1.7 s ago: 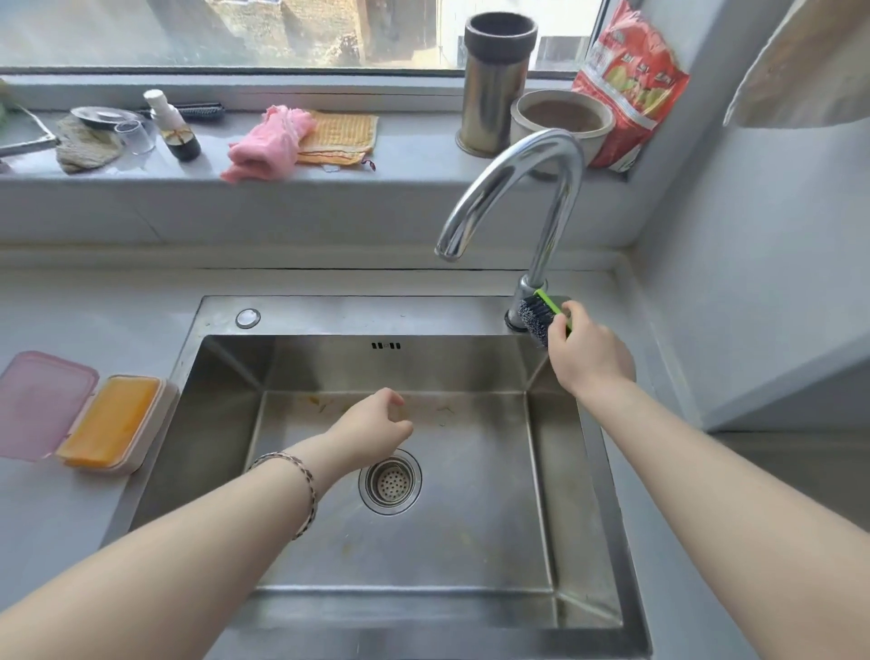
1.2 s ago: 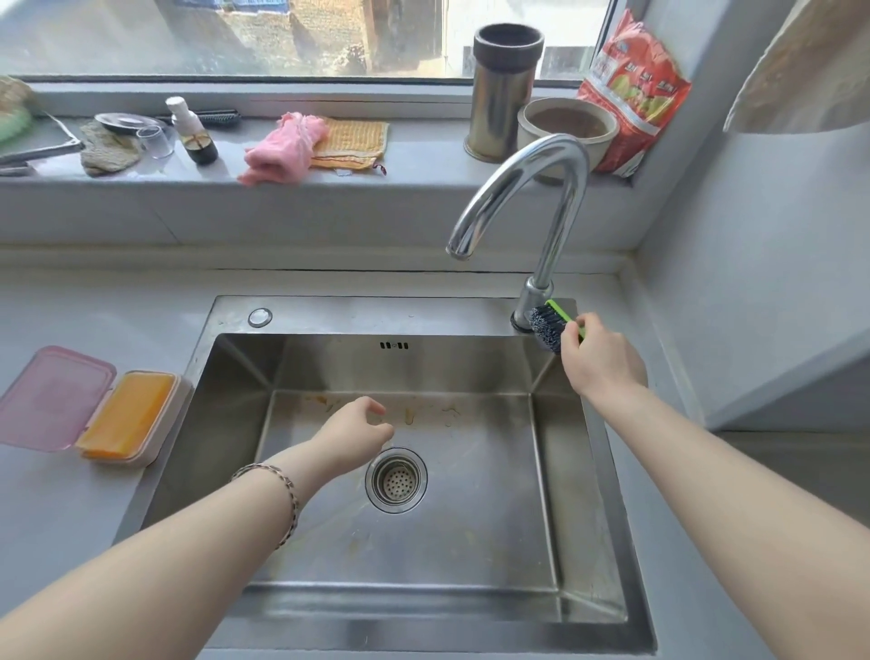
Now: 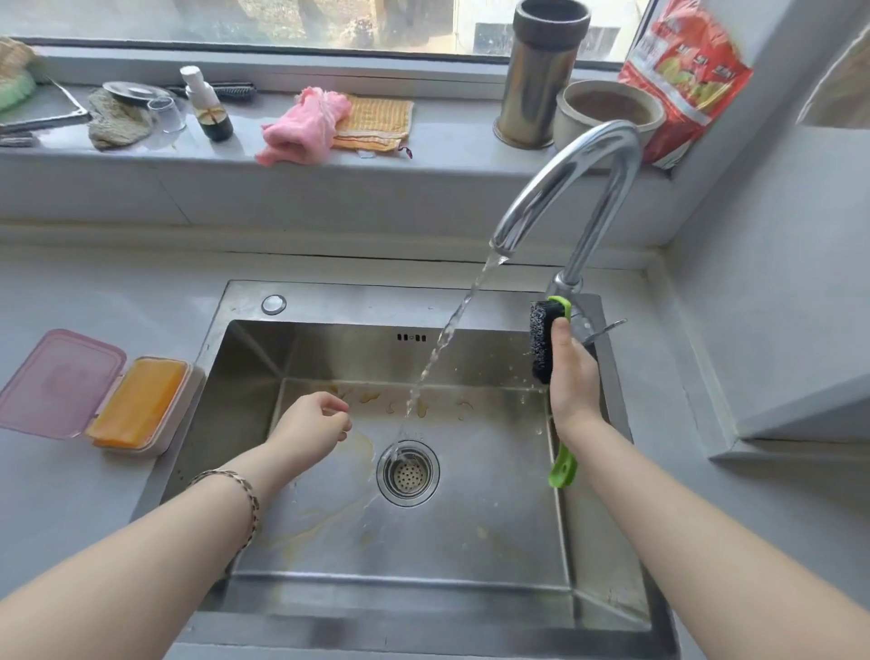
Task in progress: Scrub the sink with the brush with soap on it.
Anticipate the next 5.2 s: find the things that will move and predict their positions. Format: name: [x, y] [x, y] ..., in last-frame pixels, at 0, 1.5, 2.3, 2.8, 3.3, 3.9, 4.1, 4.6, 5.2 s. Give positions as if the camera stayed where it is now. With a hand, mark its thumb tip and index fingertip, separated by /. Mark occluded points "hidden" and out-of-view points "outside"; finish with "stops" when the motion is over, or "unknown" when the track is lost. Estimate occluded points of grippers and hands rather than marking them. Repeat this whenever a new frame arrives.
green scrub brush with black bristles: [555, 381] [254, 441] [246, 441] [236, 437] [257, 452] [269, 459] [255, 507] [237, 532] [221, 527]
left hand: [343, 418]/[349, 411] [192, 394]/[208, 368] [188, 396]/[207, 371] [190, 395]/[208, 371] [187, 397]/[207, 370] [188, 395]/[208, 370] [187, 397]/[207, 370] [188, 399]/[208, 371] [166, 424]/[187, 398]
right hand: [558, 312]/[541, 363] [252, 386]/[259, 366] [254, 389]/[263, 377] [247, 384]/[259, 369] [261, 394]/[271, 392] [272, 406]/[281, 405] [268, 442]/[276, 437] [251, 457]/[259, 455] [235, 446]/[245, 440]

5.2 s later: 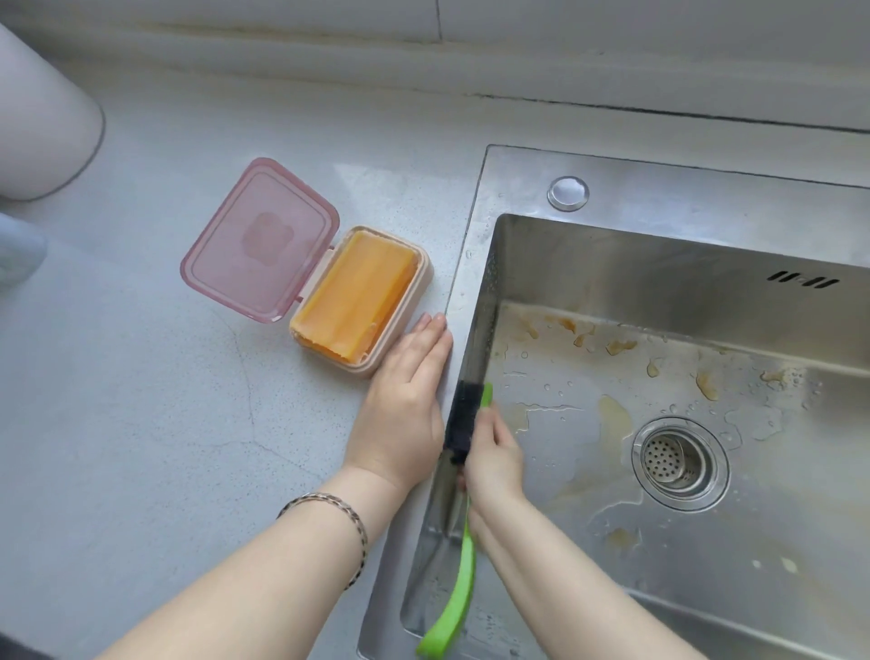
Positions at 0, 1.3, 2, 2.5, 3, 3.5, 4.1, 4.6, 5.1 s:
green scrub brush with black bristles: [468, 504] [451, 556] [463, 479] [457, 569] [475, 496] [478, 467] [502, 335] [482, 439] [460, 559]
right hand: [481, 399]/[480, 386] [471, 441]/[472, 423] [477, 380]/[475, 366] [457, 464]/[448, 459] [473, 426]/[460, 427] [480, 395]/[484, 389] [503, 267]/[524, 241] [486, 373]/[488, 372] [453, 475]/[450, 478]

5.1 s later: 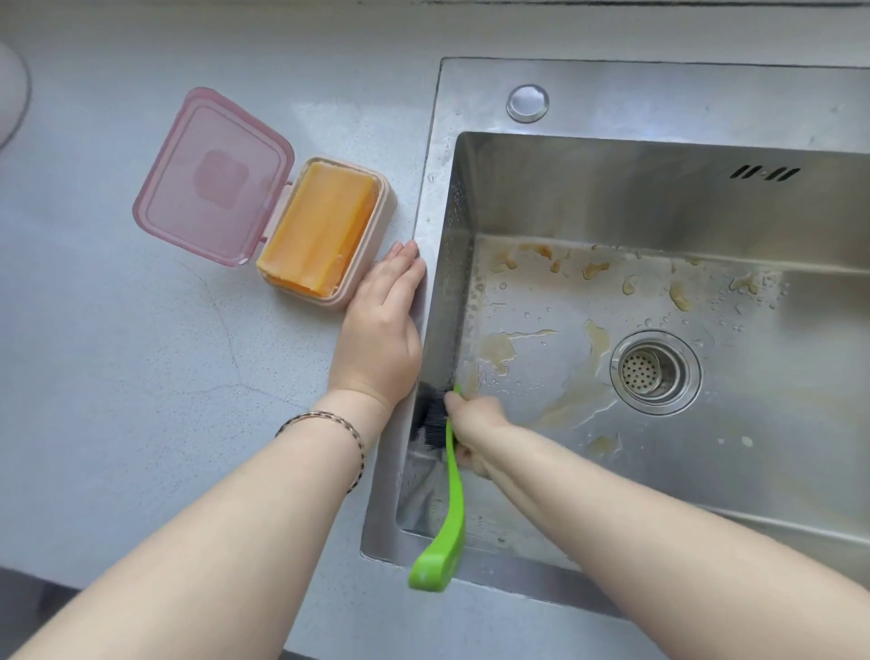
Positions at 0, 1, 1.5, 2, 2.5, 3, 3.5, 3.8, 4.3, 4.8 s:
green scrub brush with black bristles: [454, 476] [464, 494] [450, 487] [430, 483] [413, 541] [438, 455] [455, 521] [471, 457] [475, 448] [493, 477]
left hand: [399, 293]/[414, 259] [398, 297]/[414, 261] [401, 294]/[418, 262] [401, 295]/[416, 260] [397, 299]/[414, 258] [407, 293]/[420, 264] stops
right hand: [441, 403]/[439, 408] [434, 425]/[436, 439] [433, 394]/[428, 407] [441, 388]/[430, 405] [439, 415]/[445, 403] [447, 346]/[464, 307] [451, 454]/[449, 475] [459, 430]/[453, 441] [446, 427]/[446, 437] [439, 465]/[432, 479]

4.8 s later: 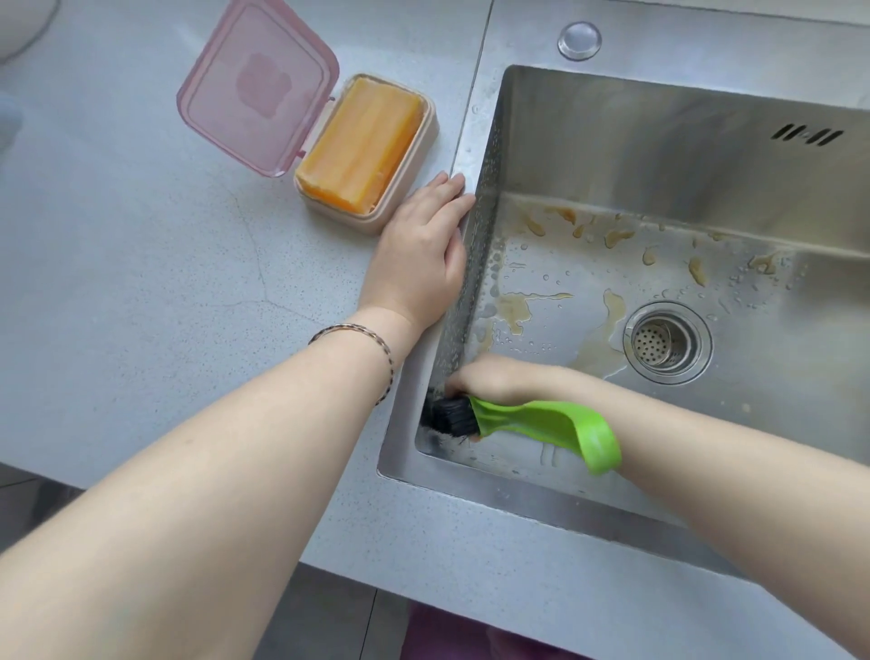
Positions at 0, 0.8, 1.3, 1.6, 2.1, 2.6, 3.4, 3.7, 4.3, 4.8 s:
green scrub brush with black bristles: [510, 416] [516, 401] [627, 357] [563, 239] [439, 203] [434, 212] [432, 159] [433, 175] [668, 175] outside
pink lidded soap box with orange soap: [363, 147] [363, 147] [370, 147] [393, 173] [407, 205] [407, 203] [408, 216] [406, 216] [389, 199] [389, 199]
left hand: [448, 225]/[462, 200] [445, 237]/[461, 217] [389, 184]/[285, 127] [420, 226]/[321, 169] [428, 251]/[343, 205] [431, 251]/[343, 204] [444, 248]/[347, 205] [439, 244]/[325, 190] [498, 218]/[463, 173] outside/[844, 276]
right hand: [456, 402]/[449, 415] [458, 370]/[460, 387] [521, 281]/[505, 258] [495, 201]/[470, 128] [384, 196]/[362, 146] [383, 214]/[354, 154] [397, 159]/[377, 105] [392, 169]/[372, 110] [614, 162]/[622, 135] outside

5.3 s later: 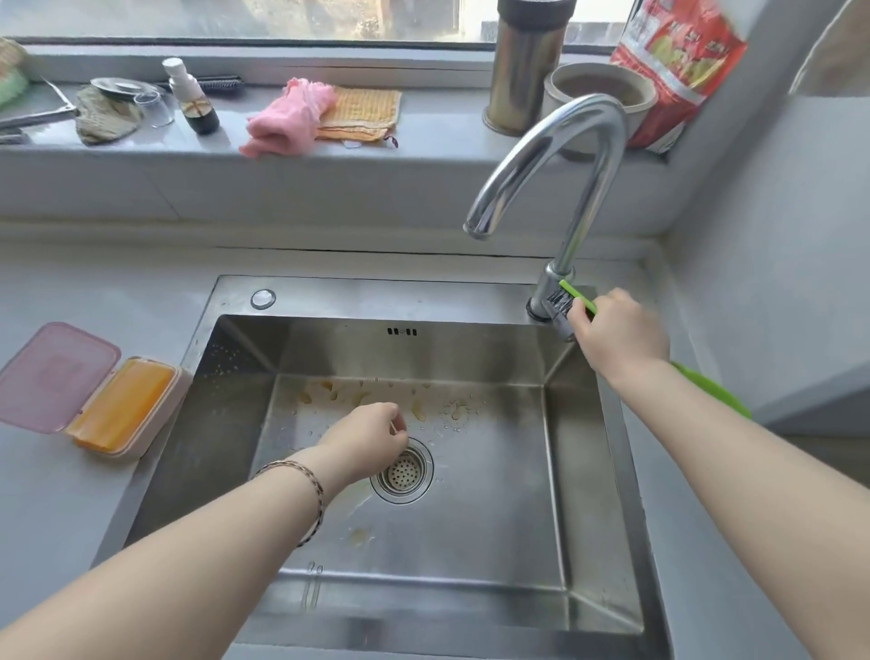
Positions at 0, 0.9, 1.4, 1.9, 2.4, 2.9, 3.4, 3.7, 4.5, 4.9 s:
green scrub brush with black bristles: [618, 331] [447, 356] [515, 353] [591, 358] [462, 460] [320, 360] [327, 354] [313, 347] [323, 363] [341, 375]
chrome faucet lever: [571, 318] [566, 319] [566, 319] [605, 289] [576, 317] hidden hidden hidden hidden hidden
left hand: [402, 424]/[404, 427] [322, 425]/[332, 428] [329, 427]/[339, 430] [354, 416]/[363, 419] [244, 401]/[241, 370] [224, 375]/[227, 352] [217, 376]/[220, 349] [219, 380]/[215, 340] [217, 380]/[221, 351] [214, 380]/[219, 348]
right hand: [583, 294]/[597, 317] [469, 262]/[424, 313] [508, 270]/[514, 324] [588, 263]/[582, 322] [414, 406]/[427, 418] [312, 362]/[289, 328] [315, 348]/[337, 351] [301, 347]/[326, 350] [312, 364]/[335, 365] [324, 369]/[348, 370]

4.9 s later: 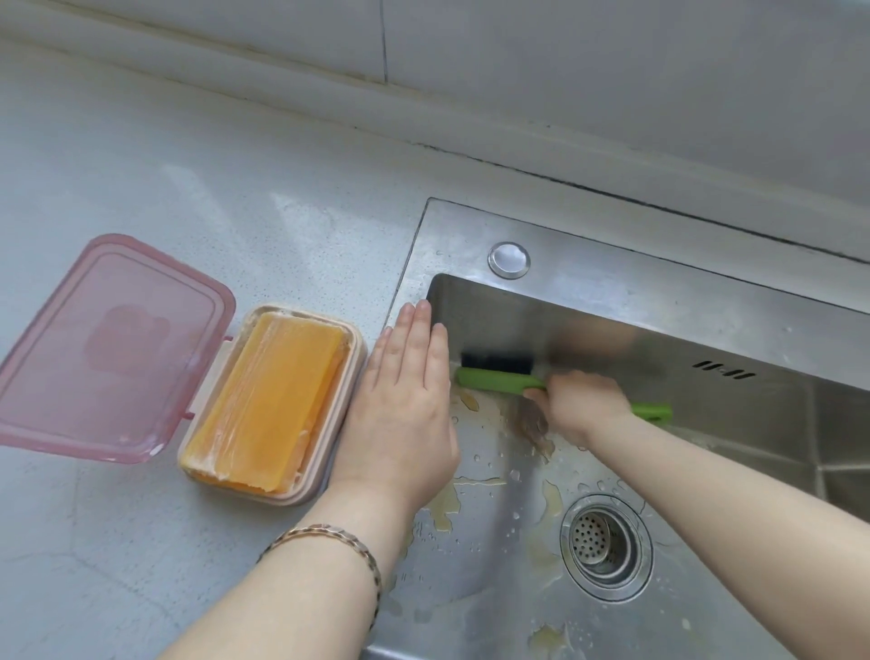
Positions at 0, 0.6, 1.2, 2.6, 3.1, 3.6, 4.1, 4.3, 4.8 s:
green scrub brush with black bristles: [541, 388] [539, 349] [605, 391] [645, 372] [616, 406] [623, 426] [696, 413] [700, 401] [764, 424]
left hand: [430, 396]/[421, 330] [428, 397]/[419, 326] [457, 310]/[455, 257] [502, 269]/[493, 216] [501, 270]/[493, 218] [502, 271]/[493, 220] [631, 273]/[614, 245] [670, 268]/[654, 256] [667, 271]/[659, 259]
right hand: [524, 376]/[545, 380] [516, 343]/[545, 367] [583, 384]/[609, 405] [623, 372]/[668, 406] [592, 397]/[621, 422] [593, 410]/[620, 430] [672, 405]/[706, 435] [676, 400]/[712, 434] [725, 414]/[779, 452]

